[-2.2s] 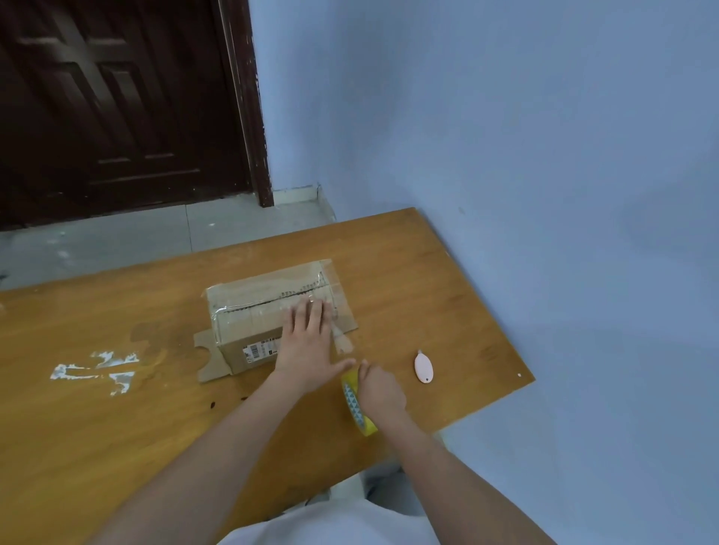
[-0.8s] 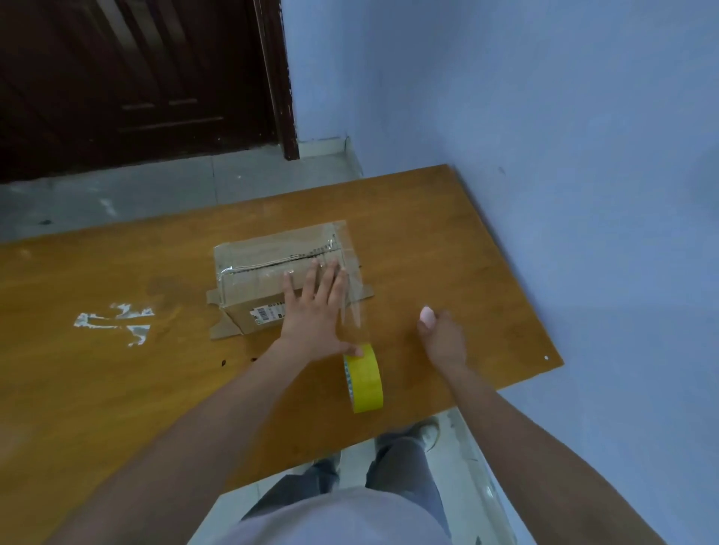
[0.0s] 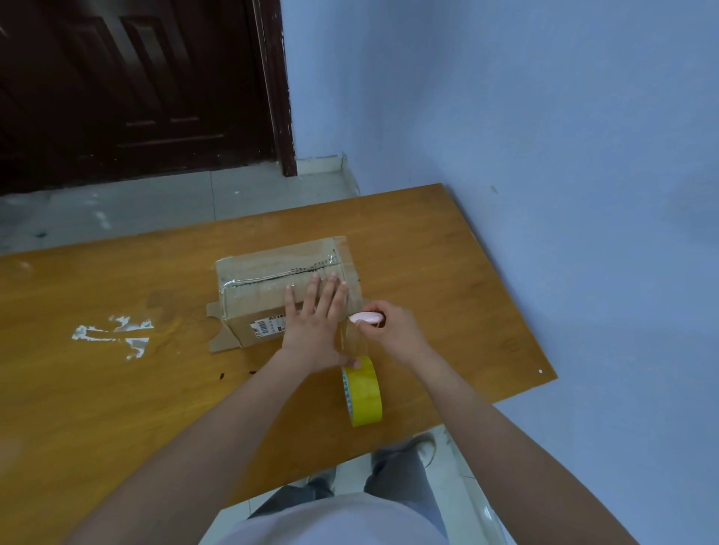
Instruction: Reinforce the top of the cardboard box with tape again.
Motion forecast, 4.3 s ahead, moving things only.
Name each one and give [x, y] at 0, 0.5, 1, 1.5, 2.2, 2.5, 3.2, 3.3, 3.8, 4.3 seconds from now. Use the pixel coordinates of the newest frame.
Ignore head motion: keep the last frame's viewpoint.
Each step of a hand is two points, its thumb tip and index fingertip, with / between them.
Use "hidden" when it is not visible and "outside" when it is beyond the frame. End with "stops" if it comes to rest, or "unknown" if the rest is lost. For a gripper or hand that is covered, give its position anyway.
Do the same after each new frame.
small pink oval cutter: [367, 318] [372, 318] [374, 323] [372, 324] [408, 352] [412, 359] stops
left hand: [364, 360]/[340, 277] [364, 358]/[340, 277] [365, 358]/[338, 276] [364, 356]/[338, 276] [367, 358]/[338, 277] [365, 352]/[339, 278] [353, 300]/[336, 277] stops
right hand: [356, 324]/[359, 318] [362, 321]/[368, 316] [363, 328]/[367, 324] [359, 326]/[367, 319] [398, 345]/[413, 332] [359, 340]/[358, 345] [359, 346]/[356, 357] [359, 345]/[356, 356] [358, 341]/[356, 350] [359, 338]/[361, 346]

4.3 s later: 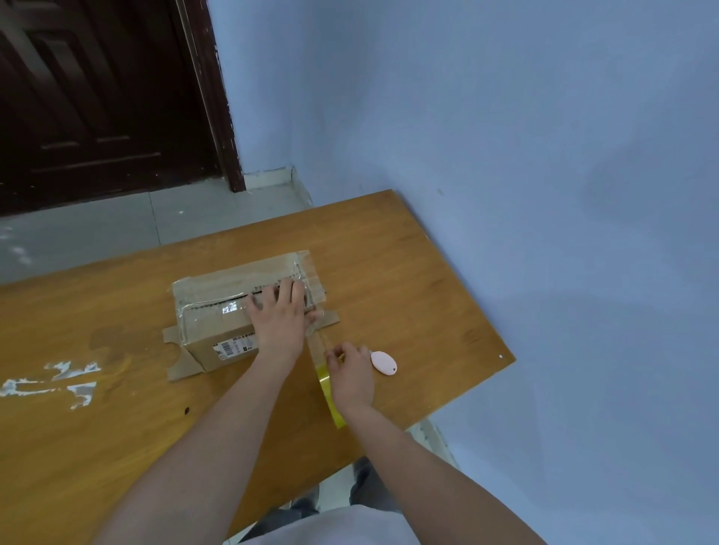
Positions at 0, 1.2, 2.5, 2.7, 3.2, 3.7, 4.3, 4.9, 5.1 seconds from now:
yellow roll of packing tape: [333, 397] [381, 337] [403, 303] stops
left hand: [318, 311]/[293, 286] [310, 321]/[291, 285] [319, 315]/[293, 286] [314, 296]/[293, 282] [267, 296]/[237, 266] stops
right hand: [329, 350]/[331, 357] [378, 307]/[381, 313] [367, 305]/[376, 279] [358, 280]/[368, 270] [300, 274]/[296, 265] [293, 266]/[286, 257] [308, 262]/[304, 257] [296, 250]/[287, 257] [297, 251]/[293, 257]

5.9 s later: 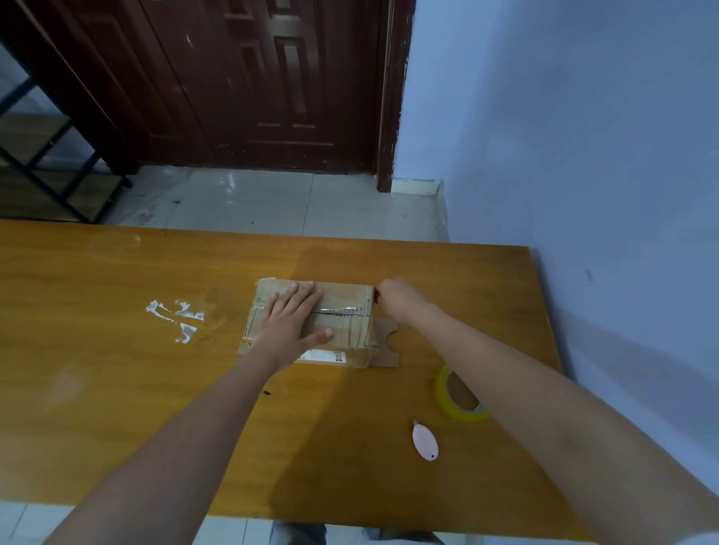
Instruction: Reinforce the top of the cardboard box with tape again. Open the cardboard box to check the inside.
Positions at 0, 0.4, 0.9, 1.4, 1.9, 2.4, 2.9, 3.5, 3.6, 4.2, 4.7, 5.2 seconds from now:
brown cardboard box: [312, 323] [311, 324] [308, 325] [310, 324] [310, 324] [310, 323] [309, 323] [308, 325] [307, 326] [316, 279] [342, 205] [342, 283]
left hand: [330, 328]/[317, 286] [329, 328]/[316, 286] [329, 332]/[316, 290] [329, 331]/[315, 289] [330, 331]/[315, 288] [329, 331]/[315, 289] [329, 330]/[314, 288] [261, 282]/[234, 276] [260, 290]/[252, 288] [256, 258]/[257, 256] [264, 223]/[263, 244] [279, 325]/[283, 323]
right hand: [383, 299]/[383, 310] [380, 315]/[374, 324] [398, 330]/[390, 309] [365, 361]/[374, 342] [369, 348]/[372, 339] [366, 344]/[389, 323] [364, 347]/[381, 352] [379, 268]/[386, 284] [368, 268]/[372, 282] [379, 226]/[378, 244] [400, 250]/[415, 219] [403, 320]/[406, 309]

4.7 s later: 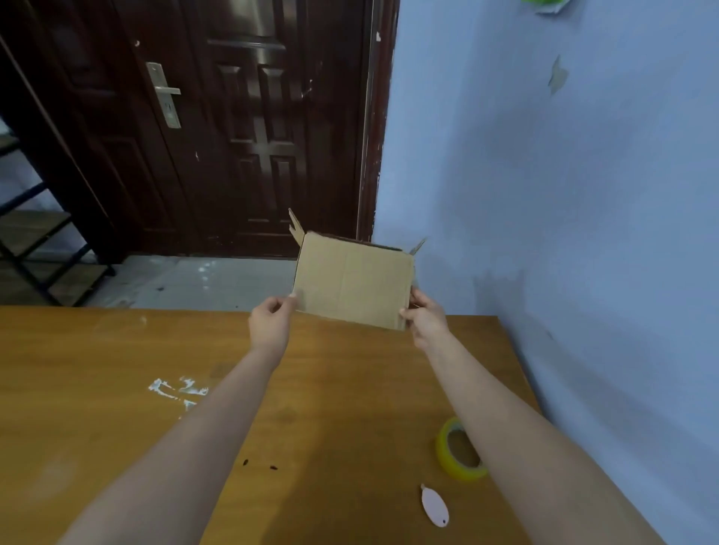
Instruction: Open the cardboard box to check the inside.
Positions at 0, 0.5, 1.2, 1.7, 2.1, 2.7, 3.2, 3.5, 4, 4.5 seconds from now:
brown cardboard box: [354, 281] [349, 349] [337, 380] [337, 380] [339, 373] [337, 364] [339, 375] [338, 373] [338, 366] [339, 368]
left hand: [292, 297]/[292, 313] [290, 393]/[294, 390] [247, 375]/[247, 367] [330, 357]/[323, 345] [326, 382]/[329, 347] [327, 380]/[344, 365] [327, 408]/[356, 387] [321, 400]/[357, 381] [263, 314]/[250, 305] [294, 350]/[295, 355]
right hand: [400, 317]/[408, 292] [405, 380]/[407, 369] [443, 357]/[437, 346] [348, 333]/[346, 339] [354, 355]/[351, 364] [351, 344]/[346, 317] [347, 348]/[345, 333] [346, 356]/[346, 338] [404, 312]/[409, 311] [378, 346]/[377, 345]

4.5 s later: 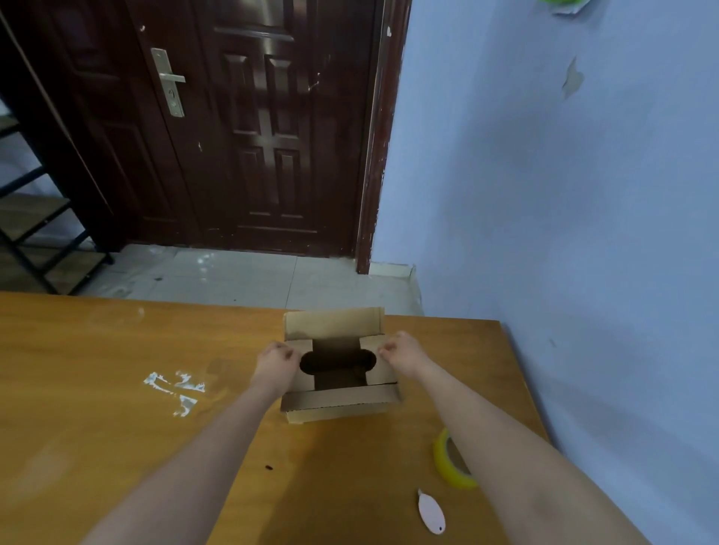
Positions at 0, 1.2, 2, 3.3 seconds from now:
left hand: [294, 349]/[294, 354] [307, 386]/[307, 365] [305, 368]/[285, 330] [315, 355]/[310, 333]
right hand: [379, 348]/[377, 347] [379, 334]/[370, 310] [371, 347]/[381, 355] [383, 356]/[387, 336]

